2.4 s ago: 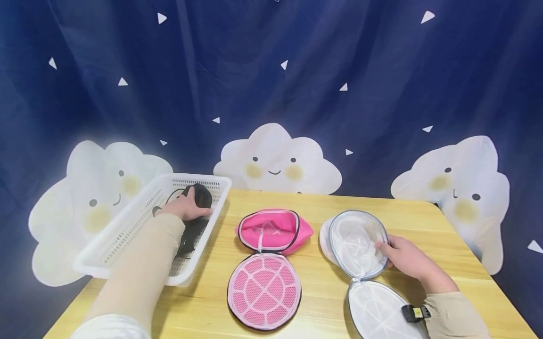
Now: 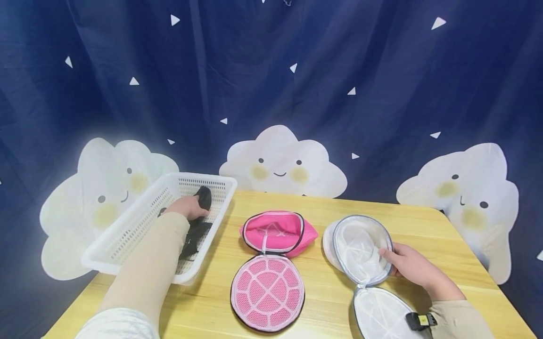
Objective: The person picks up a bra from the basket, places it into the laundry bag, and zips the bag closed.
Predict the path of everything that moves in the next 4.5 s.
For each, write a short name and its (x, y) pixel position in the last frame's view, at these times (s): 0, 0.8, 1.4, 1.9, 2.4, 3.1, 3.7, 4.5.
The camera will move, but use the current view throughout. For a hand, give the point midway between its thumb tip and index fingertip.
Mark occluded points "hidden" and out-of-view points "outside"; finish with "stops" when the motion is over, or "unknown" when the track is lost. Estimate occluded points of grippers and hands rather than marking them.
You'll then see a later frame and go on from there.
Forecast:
black bra: (202, 200) (203, 201) (199, 201) (199, 201) (201, 198) (202, 195) (197, 190) (203, 184)
left hand: (200, 205) (198, 209) (195, 207) (194, 202) (196, 195) (198, 190) (192, 178) (202, 173)

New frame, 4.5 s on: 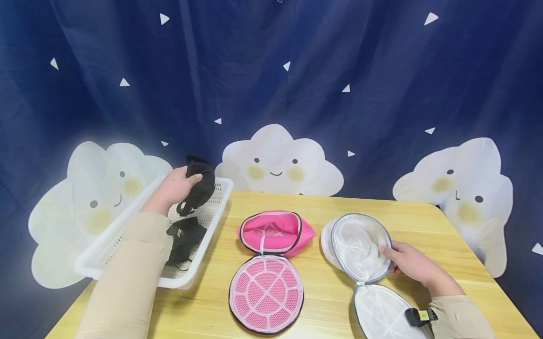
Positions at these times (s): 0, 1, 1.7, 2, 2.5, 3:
black bra: (198, 186) (239, 181) (270, 183) (292, 191) (334, 208) (363, 225)
left hand: (197, 175) (236, 173) (265, 191) (286, 197) (326, 215) (357, 228)

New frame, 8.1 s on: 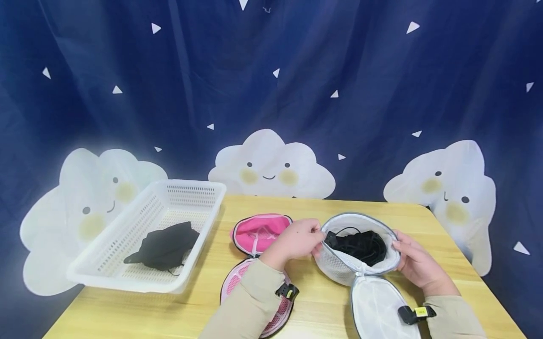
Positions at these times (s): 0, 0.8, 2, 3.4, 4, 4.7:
left hand: (321, 239) (319, 227) (324, 241) (339, 289) stops

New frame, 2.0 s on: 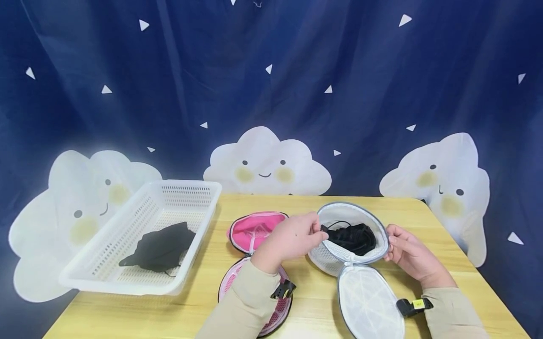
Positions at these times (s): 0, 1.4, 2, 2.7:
left hand: (320, 238) (337, 286) stops
right hand: (388, 242) (382, 271) stops

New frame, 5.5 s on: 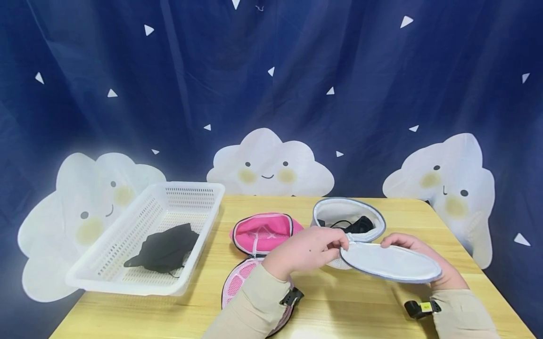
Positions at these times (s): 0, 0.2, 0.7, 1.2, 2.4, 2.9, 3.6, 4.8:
left hand: (341, 252) (340, 250) (338, 242) (334, 228) (331, 229) (333, 230) (332, 228) (339, 244)
right hand: (389, 251) (388, 251) (385, 248) (382, 247) (386, 242) (386, 234) (353, 243) (349, 238)

